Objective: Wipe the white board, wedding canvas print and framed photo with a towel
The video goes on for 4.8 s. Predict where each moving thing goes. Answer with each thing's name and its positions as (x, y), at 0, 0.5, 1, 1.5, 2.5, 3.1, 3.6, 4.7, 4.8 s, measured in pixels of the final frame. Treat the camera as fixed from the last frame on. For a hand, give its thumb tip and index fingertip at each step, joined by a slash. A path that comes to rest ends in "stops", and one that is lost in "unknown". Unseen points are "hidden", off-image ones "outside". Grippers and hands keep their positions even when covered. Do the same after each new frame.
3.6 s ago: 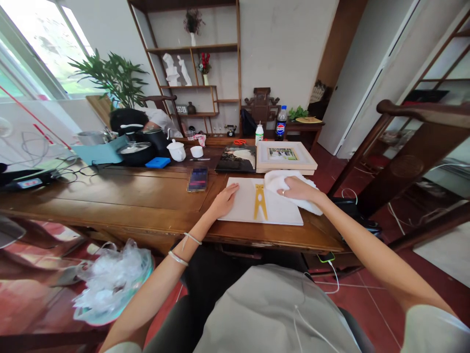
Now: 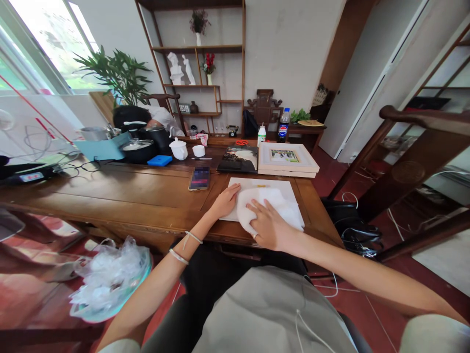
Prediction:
white towel: (266, 207) (261, 196) (269, 190) (274, 212) (291, 191) (293, 193) (299, 217) (278, 193) (275, 189)
right hand: (252, 233)/(250, 225) (244, 217)/(243, 209) (256, 201)/(255, 200) (258, 221)/(260, 221) (272, 186)/(277, 189) (282, 194)/(287, 196) (287, 217)/(293, 220) (263, 204)/(261, 202) (261, 203)/(259, 201)

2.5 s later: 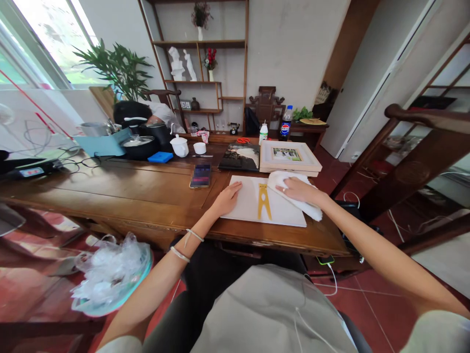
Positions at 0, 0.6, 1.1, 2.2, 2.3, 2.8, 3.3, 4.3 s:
white towel: (294, 190) (296, 192) (302, 217) (280, 191) (277, 188) (282, 212) (264, 196) (257, 183)
right hand: (275, 185)/(280, 187) (285, 193)/(289, 195) (290, 217)/(296, 219) (265, 203)/(263, 201) (263, 202)/(261, 199) (264, 224)/(263, 220) (247, 214)/(245, 208) (245, 177)/(246, 179)

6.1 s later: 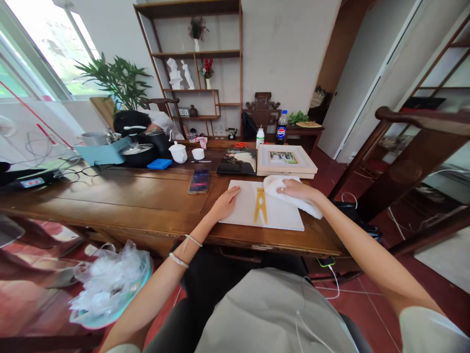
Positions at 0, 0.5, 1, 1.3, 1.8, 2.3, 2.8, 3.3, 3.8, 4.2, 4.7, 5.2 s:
white towel: (291, 192) (303, 229) (281, 189) (276, 211) (274, 189) (272, 207) (260, 201) (267, 193) (273, 208) (249, 185) (287, 192) (295, 219)
right hand: (278, 189)/(280, 190) (289, 235)/(293, 237) (264, 189)/(266, 192) (257, 230)/(256, 228) (257, 201)/(258, 200) (253, 220)/(254, 219) (241, 223)/(239, 214) (247, 204)/(247, 199) (252, 215)/(253, 214) (237, 179)/(238, 181) (269, 186)/(270, 188) (285, 235)/(289, 237)

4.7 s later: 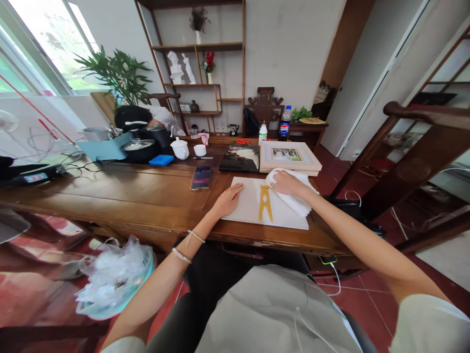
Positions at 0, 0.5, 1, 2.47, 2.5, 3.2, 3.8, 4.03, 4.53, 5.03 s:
white towel: (292, 189) (300, 217) (299, 197) (284, 186) (281, 186) (273, 189) (272, 206) (272, 191) (267, 182) (281, 186)
right hand: (273, 183)/(274, 186) (289, 233)/(294, 235) (285, 205)/(285, 202) (268, 191)/(268, 191) (267, 191)/(266, 190) (259, 200)/(256, 197) (266, 218)/(267, 219) (260, 188)/(262, 189) (256, 178)/(256, 178) unknown

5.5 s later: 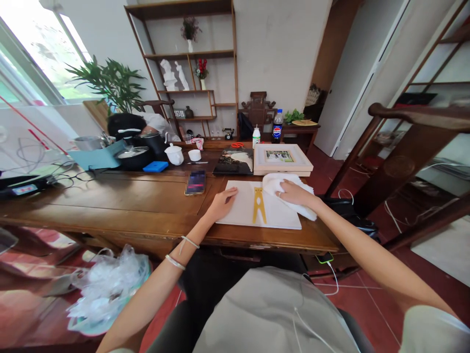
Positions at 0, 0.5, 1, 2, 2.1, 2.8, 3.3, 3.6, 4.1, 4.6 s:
white towel: (288, 191) (301, 223) (277, 189) (275, 200) (276, 209) (256, 198) (264, 193) (247, 185) (285, 190) (297, 207)
right hand: (277, 192)/(279, 193) (293, 229)/(299, 232) (265, 191)/(267, 192) (263, 215)/(262, 215) (263, 227)/(264, 228) (242, 213)/(240, 210) (248, 201)/(247, 200) (235, 181)/(235, 178) (271, 188)/(273, 189) (288, 210)/(290, 208)

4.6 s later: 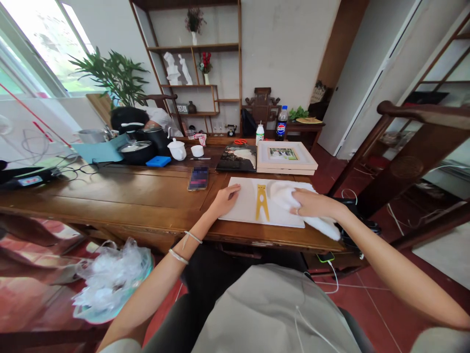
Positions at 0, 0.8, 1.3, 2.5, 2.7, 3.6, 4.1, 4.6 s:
white towel: (301, 206) (298, 208) (295, 205) (281, 211) (275, 188) (273, 191) (262, 219) (265, 189)
right hand: (292, 208)/(294, 206) (282, 215)/(283, 216) (281, 213)/(282, 215) (273, 226)/(267, 226) (263, 197)/(263, 196) (263, 199)/(260, 199) (242, 228)/(241, 226) (249, 198)/(248, 195)

